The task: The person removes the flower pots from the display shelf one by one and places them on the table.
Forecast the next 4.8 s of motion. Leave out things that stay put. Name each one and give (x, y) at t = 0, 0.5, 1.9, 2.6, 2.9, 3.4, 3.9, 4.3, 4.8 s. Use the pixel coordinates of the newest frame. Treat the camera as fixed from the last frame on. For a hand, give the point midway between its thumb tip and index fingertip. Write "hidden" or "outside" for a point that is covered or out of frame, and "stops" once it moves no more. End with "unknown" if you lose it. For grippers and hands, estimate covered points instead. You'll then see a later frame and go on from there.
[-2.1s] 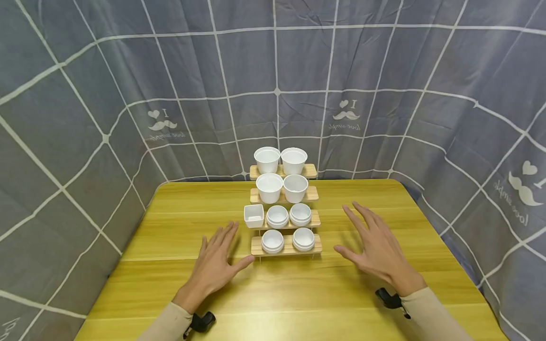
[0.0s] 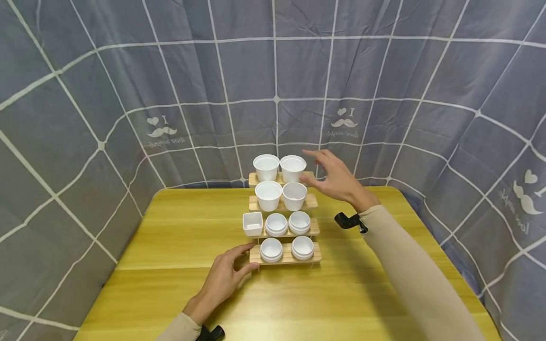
white round flower pot: (293, 168) (293, 168) (292, 167) (295, 166) (299, 165) (310, 168) (322, 170) (331, 173) (337, 189)
right hand: (298, 165) (289, 163) (285, 164) (289, 163) (293, 162) (304, 163) (317, 164) (325, 168) (330, 184)

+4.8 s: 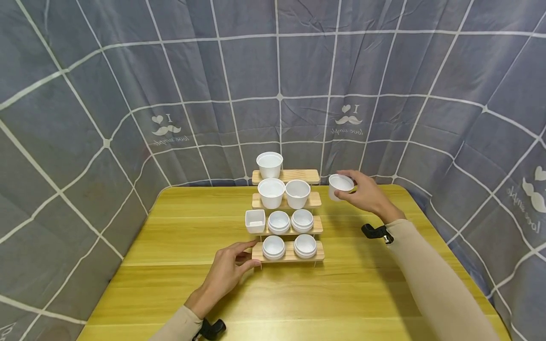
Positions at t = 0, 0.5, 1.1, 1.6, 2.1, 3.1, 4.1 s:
white round flower pot: (340, 187) (341, 206) (340, 216) stops
right hand: (334, 182) (334, 203) (335, 215) (335, 203) (324, 169) (275, 160) (265, 161)

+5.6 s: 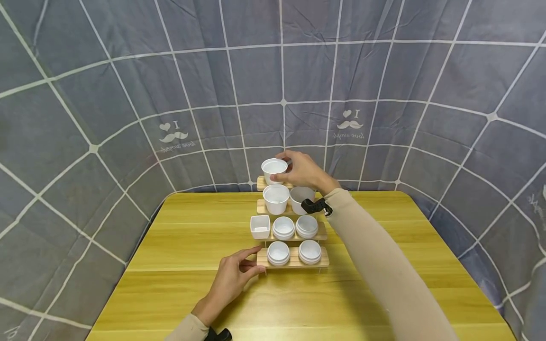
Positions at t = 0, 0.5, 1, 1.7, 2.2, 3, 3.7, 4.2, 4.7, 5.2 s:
white round flower pot: (275, 170) (275, 168) (278, 165) (289, 164) (297, 164) (308, 164) (316, 165) (324, 166) (330, 168) (336, 171)
right hand: (271, 168) (272, 165) (275, 162) (285, 160) (293, 160) (305, 161) (313, 161) (321, 162) (327, 163) (334, 166)

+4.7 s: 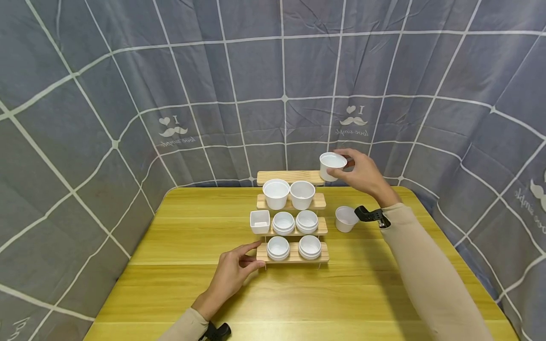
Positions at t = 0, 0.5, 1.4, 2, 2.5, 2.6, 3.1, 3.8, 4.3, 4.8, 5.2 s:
white round flower pot: (332, 166) (338, 169) (349, 174) (356, 180) (360, 187) (361, 188) (364, 193) (367, 200) (369, 203) (371, 207) (371, 211)
right hand: (329, 161) (335, 164) (347, 169) (353, 176) (357, 182) (358, 183) (360, 189) (364, 196) (367, 199) (369, 204) (369, 208)

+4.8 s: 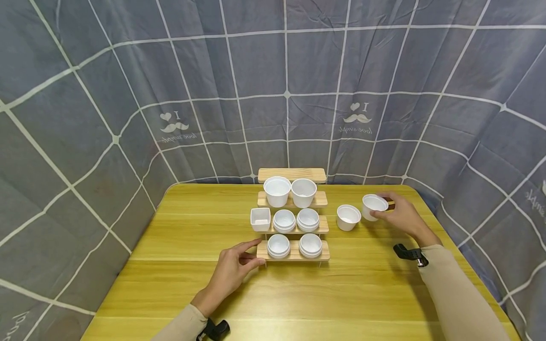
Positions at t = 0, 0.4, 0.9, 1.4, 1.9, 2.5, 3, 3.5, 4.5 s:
white round flower pot: (374, 207) (373, 210) (374, 214) (375, 217) (376, 217) (375, 218) stops
right hand: (372, 203) (371, 208) (372, 211) (372, 215) (371, 216) (371, 217) (372, 216) (373, 210) (356, 199)

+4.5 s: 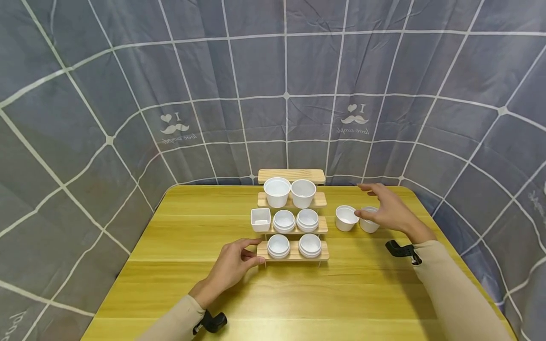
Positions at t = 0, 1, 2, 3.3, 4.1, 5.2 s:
white round flower pot: (303, 193) (303, 193) (303, 193) (302, 191) (305, 188) (317, 187)
right hand: (353, 199) (321, 185) (301, 190) (295, 188) (297, 186) (311, 183)

